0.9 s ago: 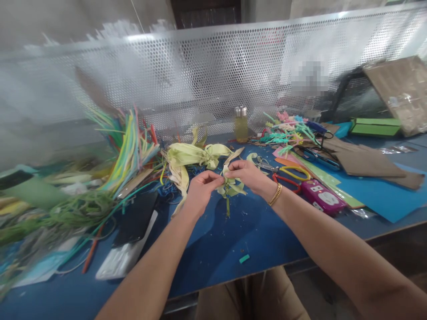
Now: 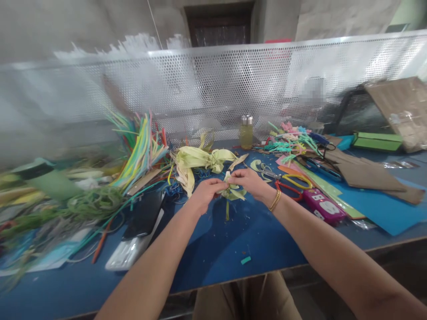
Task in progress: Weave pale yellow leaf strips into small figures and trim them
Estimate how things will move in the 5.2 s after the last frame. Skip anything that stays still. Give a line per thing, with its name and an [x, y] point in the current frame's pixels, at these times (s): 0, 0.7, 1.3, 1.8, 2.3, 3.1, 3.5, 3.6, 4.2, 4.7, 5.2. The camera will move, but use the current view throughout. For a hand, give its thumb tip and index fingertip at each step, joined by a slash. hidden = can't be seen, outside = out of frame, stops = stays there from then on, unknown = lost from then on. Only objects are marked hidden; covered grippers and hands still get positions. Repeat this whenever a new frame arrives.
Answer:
pale yellow woven leaf figure: [228, 187] [228, 188] [232, 185] [237, 184] [232, 184] [233, 185] [233, 184] [231, 185] [230, 193] [236, 256] [223, 238]
left hand: [231, 186]/[226, 188] [232, 188]/[227, 192] [237, 192]/[233, 189] [236, 191]/[232, 194] [229, 180]/[227, 177] [237, 185]/[230, 187] [237, 186]/[230, 186] [235, 187]/[230, 185] [231, 192]/[227, 193] [234, 259]/[243, 246] [221, 239]/[233, 233]
right hand: [227, 179]/[233, 184] [227, 184]/[232, 187] [233, 177]/[240, 181] [237, 175]/[243, 179] [236, 176]/[242, 181] [231, 180]/[237, 184] [230, 181]/[237, 183] [229, 182]/[236, 184] [233, 171]/[235, 174] [207, 177]/[208, 178] [196, 174]/[197, 174]

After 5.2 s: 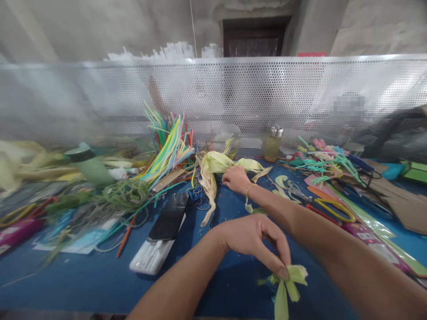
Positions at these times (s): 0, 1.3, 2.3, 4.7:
pale yellow woven leaf figure: [287, 281] [222, 194] [212, 179] [202, 178]
blue twine: [197, 195] [239, 187] [230, 190] [221, 190]
left hand: [296, 287]/[292, 273] [226, 193]/[220, 194] [209, 172]/[207, 170] [204, 173]/[198, 172]
right hand: [224, 182]/[225, 183] [332, 145]/[338, 147] [260, 183]/[260, 186] [250, 184]/[249, 185]

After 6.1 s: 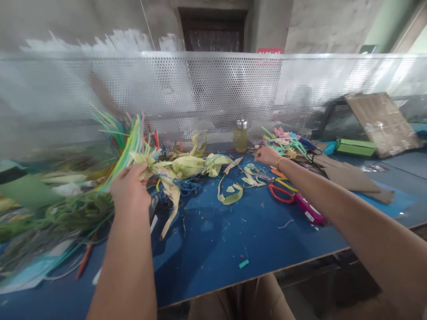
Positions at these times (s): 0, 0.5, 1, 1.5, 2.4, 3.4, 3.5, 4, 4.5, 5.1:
pale yellow woven leaf figure: [160, 164] [174, 163] [223, 163] [222, 185] [220, 218] stops
red and yellow scissors: [280, 188] [280, 188] [280, 188] [280, 188] hidden [300, 187] [291, 246] [252, 245] [255, 246] [255, 241]
blue twine: [188, 186] [195, 184] [235, 158] [232, 170] [224, 191] [225, 207] [228, 206] [224, 191] [223, 192] [224, 188]
right hand: [256, 160]/[257, 160] [276, 176]/[276, 176] [242, 159]/[243, 160] [241, 175]/[242, 179] [272, 195]/[274, 197] [290, 191]/[279, 180] [296, 255]/[271, 230] [250, 220]/[233, 239] [247, 222]/[240, 241] [249, 223]/[240, 240]

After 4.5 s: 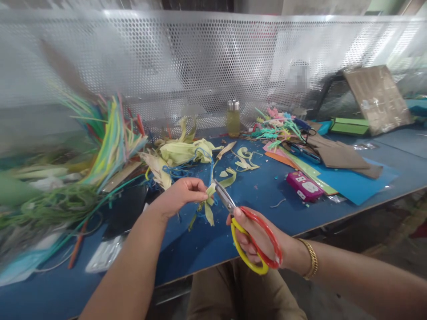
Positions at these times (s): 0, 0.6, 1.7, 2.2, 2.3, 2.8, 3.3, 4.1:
pale yellow woven leaf figure: [208, 200] [207, 199] [203, 198] [200, 193] [199, 193] [194, 186] [188, 180] [217, 190]
red and yellow scissors: [246, 227] [244, 222] [278, 187] stops
blue twine: [212, 176] [213, 172] [207, 179] [208, 183] [206, 184] [208, 180] [200, 176] [219, 178]
left hand: [209, 198]/[204, 197] [208, 195]/[203, 195] [204, 195]/[199, 193] [200, 190]/[195, 189] [201, 191]/[195, 190] [195, 184]/[187, 183] [189, 171]/[188, 169] [222, 189]/[213, 188]
right hand: [236, 204]/[230, 223] [237, 204]/[230, 222] [222, 200]/[217, 191] [220, 184]/[221, 183] [212, 193]/[210, 184] [231, 174]/[235, 182] [234, 176]/[237, 184] [224, 165]/[233, 167]

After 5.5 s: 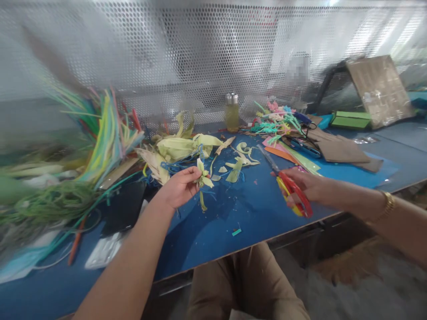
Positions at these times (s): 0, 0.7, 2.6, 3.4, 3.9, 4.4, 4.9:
pale yellow woven leaf figure: [203, 177] [202, 177] [167, 191] [162, 181] [183, 191] [193, 184] [197, 180]
red and yellow scissors: [287, 185] [227, 199] [268, 168] stops
blue twine: [204, 170] [205, 171] [167, 172] hidden hidden [203, 178] [201, 176]
left hand: [204, 173]/[200, 175] [204, 172]/[200, 173] [167, 186]/[167, 182] [161, 176]/[154, 177] [185, 186]/[178, 187] [196, 181]/[190, 182] [201, 178]/[193, 180]
right hand: [284, 194]/[274, 177] [223, 174]/[216, 199] [230, 161]/[231, 163] [239, 163]/[243, 166] [234, 170]/[228, 166] [207, 176]/[209, 180] [206, 173]/[207, 177]

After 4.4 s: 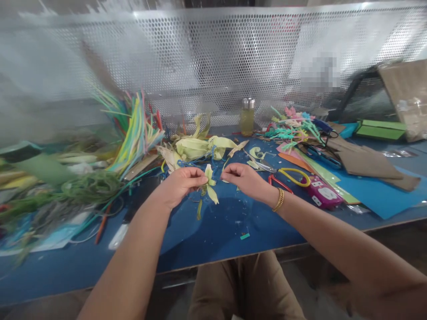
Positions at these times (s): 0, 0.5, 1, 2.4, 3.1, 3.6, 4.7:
pale yellow woven leaf figure: [209, 183] [212, 180] [212, 182] [218, 182] [212, 176] [217, 185] [217, 185]
left hand: [212, 180]/[206, 181] [216, 178]/[208, 180] [215, 179]/[209, 179] [217, 180]/[203, 171] [213, 173]/[209, 172] [218, 182]/[205, 173] [220, 185]/[208, 176]
right hand: [222, 177]/[224, 181] [221, 175]/[221, 178] [220, 174]/[221, 178] [211, 173]/[218, 172] [223, 175]/[223, 179] [214, 172]/[219, 173] [215, 176]/[217, 176]

